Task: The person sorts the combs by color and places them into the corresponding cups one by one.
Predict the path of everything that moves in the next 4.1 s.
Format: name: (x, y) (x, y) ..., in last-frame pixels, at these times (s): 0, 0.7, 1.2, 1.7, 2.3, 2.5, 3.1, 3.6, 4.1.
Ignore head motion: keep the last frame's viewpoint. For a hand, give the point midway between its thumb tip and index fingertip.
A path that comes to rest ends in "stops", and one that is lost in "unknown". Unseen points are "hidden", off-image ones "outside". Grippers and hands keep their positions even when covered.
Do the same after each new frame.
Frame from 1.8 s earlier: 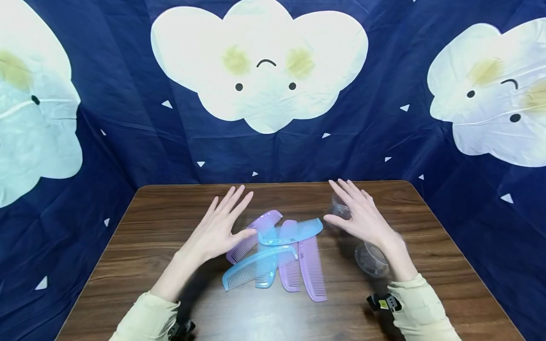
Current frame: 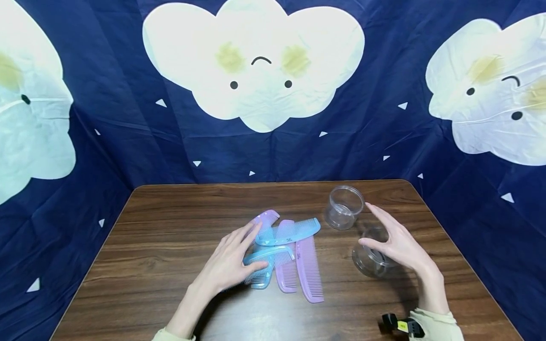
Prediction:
clear plastic cup: (375, 252) (375, 252) (378, 251) (378, 250) (371, 248) (368, 248) (360, 247) (353, 249) (349, 246)
left hand: (257, 244) (259, 252) (257, 256) (255, 261) stops
right hand: (357, 222) (363, 230) (372, 239) (372, 243) (365, 240) (362, 240) (351, 239) (345, 238) (341, 237)

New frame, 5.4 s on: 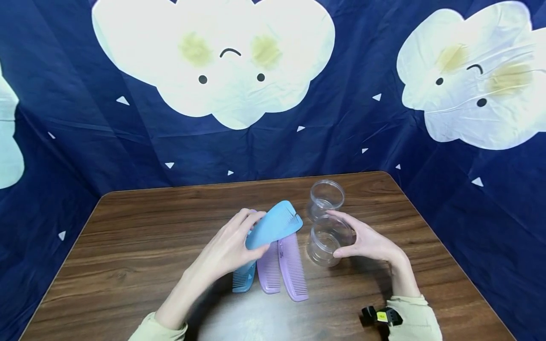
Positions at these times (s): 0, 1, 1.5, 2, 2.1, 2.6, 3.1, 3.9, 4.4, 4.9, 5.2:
blue plastic comb: (266, 230) (310, 202) (329, 206) (330, 217) (330, 218) (330, 223) (330, 230) (335, 233) stops
blue plastic comb: (282, 231) (282, 231) (282, 231) (282, 231) (282, 231) (282, 231) (282, 231) (282, 231) (282, 231) (271, 230) (270, 230)
left hand: (259, 232) (305, 201) (322, 206) (325, 214) (325, 215) (326, 221) (327, 227) (290, 217) (281, 222) (277, 230) (275, 232)

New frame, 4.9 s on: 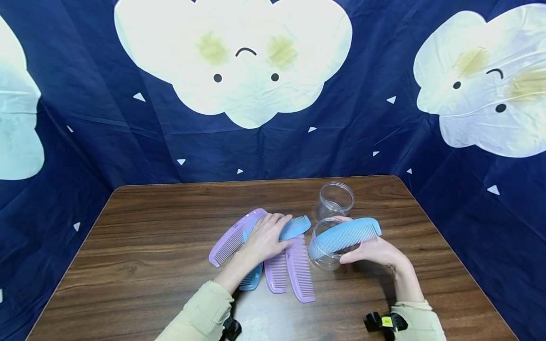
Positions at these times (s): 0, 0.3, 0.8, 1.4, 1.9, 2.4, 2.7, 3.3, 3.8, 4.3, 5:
blue plastic comb: (282, 230) (282, 230) (281, 230) (281, 228) (286, 216) (291, 210) (298, 208) (317, 205) (339, 213) (345, 217) (340, 228)
left hand: (285, 230) (283, 232) (280, 232) (279, 228) (281, 214) (286, 209) (293, 207) (314, 206) (335, 214) (342, 220) (337, 228)

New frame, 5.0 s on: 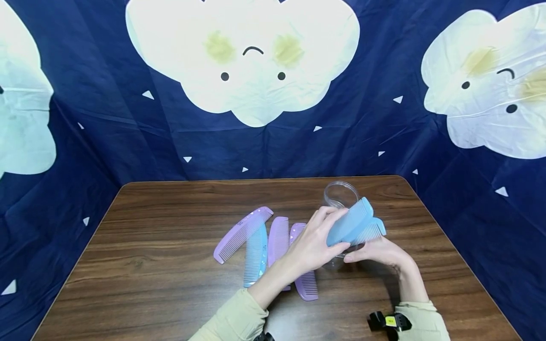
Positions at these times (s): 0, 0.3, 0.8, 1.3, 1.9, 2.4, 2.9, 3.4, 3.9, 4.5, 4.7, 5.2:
left hand: (342, 228) (342, 230) (329, 228) (302, 228) (274, 238) (265, 250) (261, 255) (255, 256) (254, 256) (255, 252) (255, 249) (257, 247)

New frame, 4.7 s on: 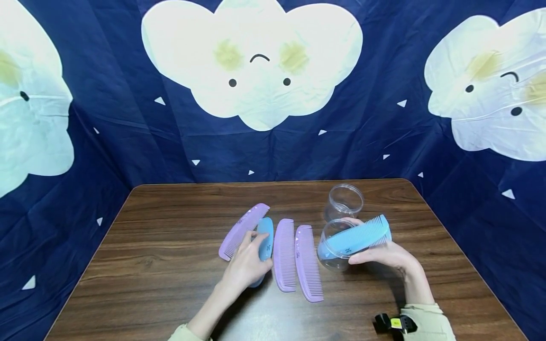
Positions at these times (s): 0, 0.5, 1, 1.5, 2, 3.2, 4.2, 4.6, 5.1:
blue plastic comb: (264, 249) (267, 250) (273, 239) (284, 227) (293, 218) (338, 200) (349, 212) (349, 218) (354, 237)
left hand: (260, 250) (262, 247) (264, 235) (275, 227) (285, 219) (331, 207) (343, 216) (342, 220) (342, 222)

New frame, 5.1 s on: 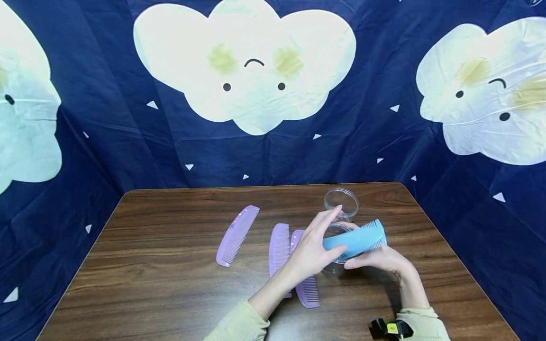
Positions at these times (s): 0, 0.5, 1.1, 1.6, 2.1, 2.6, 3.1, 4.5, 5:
blue plastic comb: (351, 242) (351, 243) (353, 243) (360, 244) (374, 242) (383, 240) (389, 235) (392, 222) (391, 223)
clear plastic cup: (338, 248) (334, 249) (335, 249) (342, 248) (356, 247) (365, 243) (373, 239) (376, 225) (376, 226)
left hand: (338, 227) (310, 227) (284, 223) (252, 227) (236, 232) (233, 234) (230, 233) (225, 238) (225, 237)
right hand: (337, 246) (336, 244) (338, 243) (347, 242) (360, 241) (369, 237) (376, 233) (408, 217) (420, 197)

